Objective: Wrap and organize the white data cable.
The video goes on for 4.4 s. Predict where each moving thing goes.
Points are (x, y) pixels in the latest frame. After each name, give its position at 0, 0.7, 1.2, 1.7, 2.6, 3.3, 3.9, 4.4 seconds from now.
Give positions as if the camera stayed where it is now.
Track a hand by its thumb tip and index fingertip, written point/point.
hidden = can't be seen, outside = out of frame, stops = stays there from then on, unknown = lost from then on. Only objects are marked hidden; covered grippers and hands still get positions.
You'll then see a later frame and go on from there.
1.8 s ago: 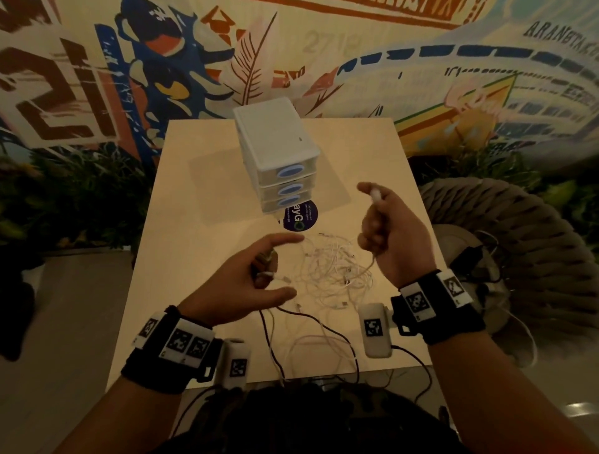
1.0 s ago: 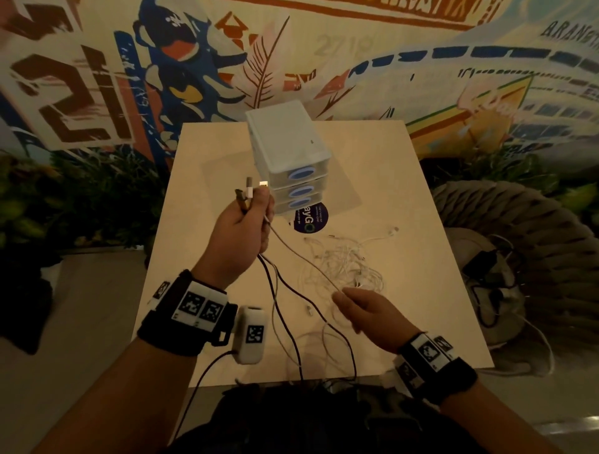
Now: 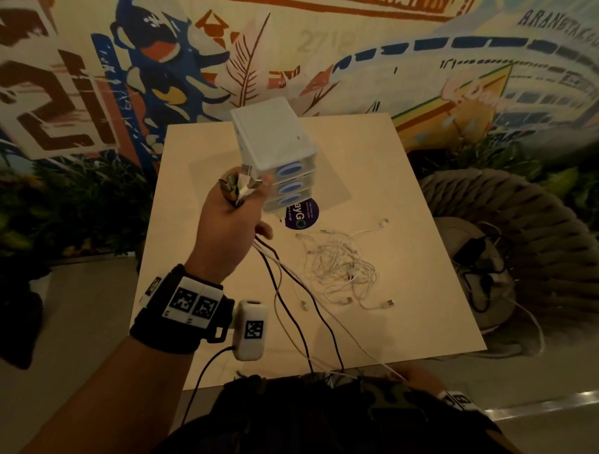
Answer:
bundle of black and white cables: (278, 273) (271, 282) (271, 286) (281, 300) (285, 303) (295, 306) (297, 270) (293, 278)
left hand: (265, 181)/(268, 193) (245, 172)/(244, 188) (224, 164)/(219, 184) (280, 192)/(280, 213) (309, 236)/(282, 257) (303, 212)/(309, 231) (261, 169)/(283, 197) (234, 172)/(252, 177)
right hand: (381, 374)/(387, 382) (380, 389)/(378, 386) (426, 392)/(432, 397) (393, 350)/(377, 335) (373, 341)/(369, 352) (384, 378)/(391, 370) (299, 288)/(318, 306) (354, 380)/(369, 379)

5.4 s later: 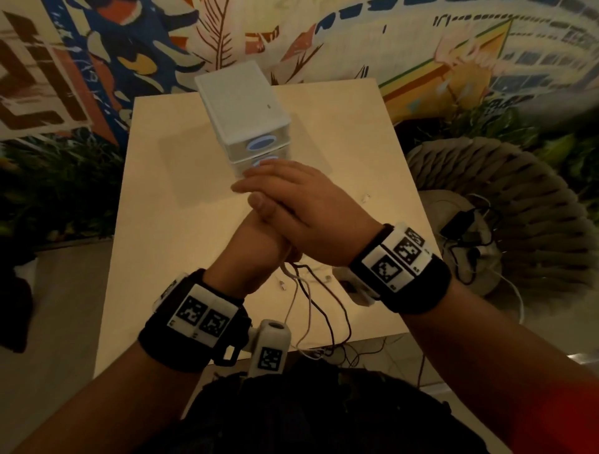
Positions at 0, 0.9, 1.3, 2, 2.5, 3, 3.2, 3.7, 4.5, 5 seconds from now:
bundle of black and white cables: (299, 279) (286, 242) (269, 271) (249, 264) (261, 272) (281, 277) (291, 282) (287, 279) (283, 273) (272, 273)
tangle of white cables: (316, 242) (316, 242) (316, 242) (316, 242) (316, 242) (316, 242) (335, 248) (331, 250) (316, 240) (320, 238)
white data cable: (346, 207) (346, 207) (346, 207) (339, 195) (339, 177) (338, 175) (341, 176) (332, 168) (314, 211) (317, 201)
left hand: (295, 226)/(295, 200) (250, 152)/(276, 169) (242, 176)/(232, 213) (236, 192)/(227, 220) (256, 196)/(273, 210) (312, 225)/(309, 225) (327, 236)/(326, 226) (314, 229)/(322, 225) (291, 215)/(298, 218) (285, 215)/(289, 220)
right hand: (259, 193)/(240, 173) (296, 250)/(307, 282) (366, 190)/(366, 206) (356, 176)/(354, 184) (384, 143)/(372, 146) (370, 135)/(365, 142) (374, 136)/(368, 142) (377, 150)/(376, 155) (321, 221)/(321, 223) (339, 191)/(332, 201)

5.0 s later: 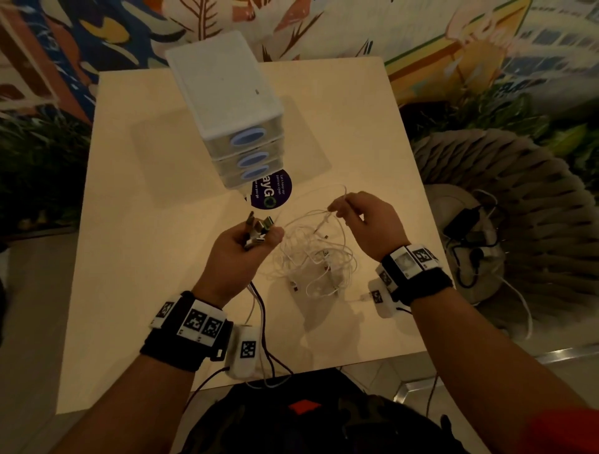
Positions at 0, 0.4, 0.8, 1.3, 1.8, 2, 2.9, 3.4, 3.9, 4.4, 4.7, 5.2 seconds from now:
bundle of black and white cables: (259, 301) (273, 301) (281, 291) (259, 300) (253, 299) (260, 293) (261, 294) (261, 296) (253, 302) (256, 305) (252, 305) (240, 311)
tangle of white cables: (316, 255) (328, 265) (320, 273) (298, 260) (289, 264) (289, 262) (300, 256) (298, 259) (299, 260) (290, 273) (286, 271) (293, 257)
white data cable: (314, 212) (318, 153) (278, 138) (262, 154) (259, 156) (264, 153) (337, 211) (330, 212) (337, 206) (309, 229) (298, 234) (324, 202)
left hand: (276, 230)/(280, 236) (313, 236)/(312, 227) (295, 214)/(303, 226) (263, 223)/(262, 246) (257, 223)/(252, 246) (275, 218)/(286, 233) (284, 229)/(282, 222) (282, 231)/(274, 223) (275, 242)/(276, 242) (290, 238)/(288, 238) (276, 238)/(276, 250) (257, 242)/(253, 266)
right hand: (340, 199)/(332, 210) (338, 173)/(335, 203) (304, 256)/(300, 223) (292, 246)/(300, 231) (281, 241)/(284, 218) (291, 226)/(288, 229) (294, 228)/(287, 219) (304, 211)/(292, 220) (323, 201)/(310, 216) (294, 221)/(286, 235) (281, 238)/(280, 241) (335, 186)/(314, 207)

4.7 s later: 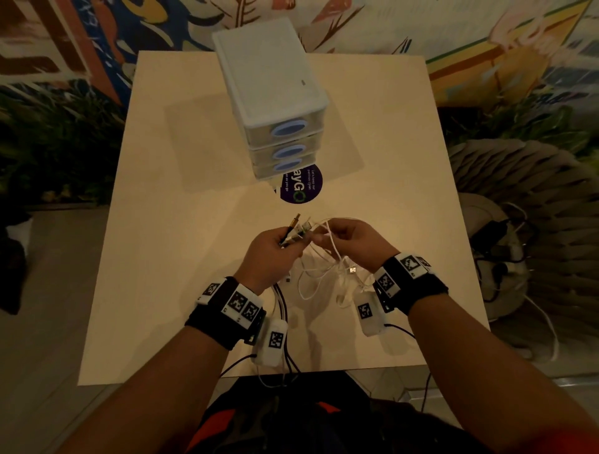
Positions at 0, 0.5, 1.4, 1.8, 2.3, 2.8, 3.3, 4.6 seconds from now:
bundle of black and white cables: (280, 300) (267, 304) (273, 308) (274, 306) (283, 292) (279, 293) (274, 294) (272, 301)
tangle of white cables: (324, 270) (326, 256) (323, 263) (325, 264) (325, 272) (321, 272) (326, 254) (340, 247)
white data cable: (330, 232) (359, 201) (309, 220) (291, 219) (314, 221) (311, 237) (324, 194) (309, 248)
left hand: (309, 234)/(308, 246) (288, 236)/(283, 261) (317, 275)/(318, 275) (321, 255)/(321, 262) (307, 212)/(318, 228) (315, 224)/(312, 245) (303, 230)/(303, 244) (277, 207)/(283, 216)
right hand: (314, 234)/(312, 238) (371, 186)/(347, 206) (311, 236)/(321, 248) (323, 235)/(324, 222) (318, 240)/(335, 231) (315, 245)/(318, 245) (342, 211)/(348, 201) (313, 277)/(300, 275)

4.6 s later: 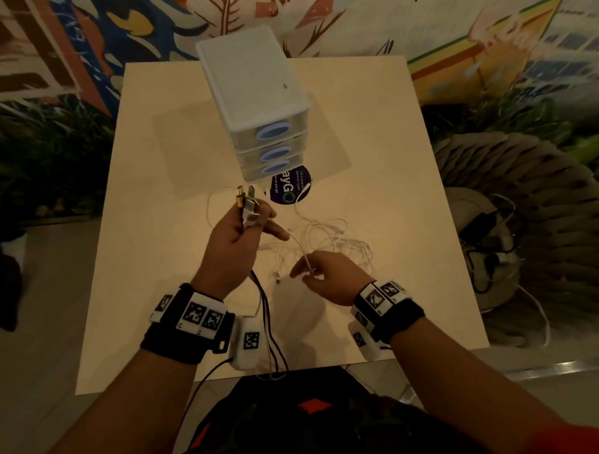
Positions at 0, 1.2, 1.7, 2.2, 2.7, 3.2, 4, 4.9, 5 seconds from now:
bundle of black and white cables: (262, 298) (280, 309) (278, 300) (278, 298) (278, 300) (276, 299) (271, 300) (285, 297) (284, 297)
tangle of white cables: (329, 243) (330, 254) (335, 253) (325, 236) (319, 245) (312, 241) (319, 250) (330, 257) (326, 263)
white data cable: (298, 245) (344, 184) (314, 219) (304, 254) (304, 257) (299, 253) (312, 217) (333, 208) (320, 197)
left hand: (263, 206)/(270, 215) (320, 257)/(316, 238) (308, 242)/(310, 244) (300, 235)/(304, 246) (300, 240)/(302, 247) (298, 242)/(301, 243) (297, 244)/(296, 237) (326, 240)/(322, 239) (320, 235)/(320, 232)
right hand: (305, 275)/(292, 274) (337, 202)/(324, 203) (339, 231)/(339, 231) (315, 259)/(313, 250) (332, 248)/(326, 244) (311, 252)/(308, 247) (328, 229)/(328, 232) (342, 212)/(338, 208) (323, 227)/(326, 211)

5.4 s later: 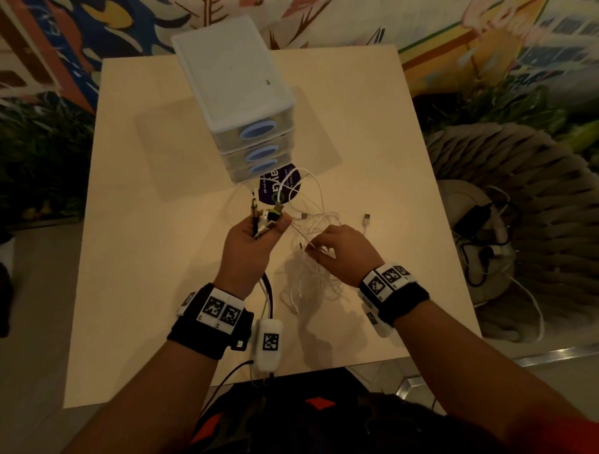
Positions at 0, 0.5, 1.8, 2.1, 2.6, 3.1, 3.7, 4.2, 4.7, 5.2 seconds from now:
bundle of black and white cables: (268, 290) (269, 295) (256, 305) (256, 311) (242, 297) (247, 291) (260, 310) (242, 298) (249, 289) (273, 318)
tangle of white cables: (311, 262) (305, 269) (312, 266) (316, 301) (325, 310) stops
white data cable: (314, 192) (325, 166) (294, 184) (297, 200) (283, 165) (284, 263) (297, 207) (328, 226) (317, 283) (315, 224)
left hand: (285, 217)/(282, 218) (302, 229)/(300, 223) (284, 251)/(283, 264) (288, 260)/(289, 271) (246, 211)/(268, 216) (273, 214)/(275, 234) (300, 269)/(314, 267) (243, 205)/(264, 221) (242, 201)/(263, 204) (315, 260)/(327, 272)
right hand: (308, 249)/(308, 248) (298, 247)/(297, 245) (312, 187)/(309, 205) (305, 233)/(299, 198) (309, 165)/(300, 180) (286, 251)/(265, 249) (259, 186)/(251, 182) (279, 190)/(271, 189) (305, 284)/(291, 285) (316, 201)/(294, 247)

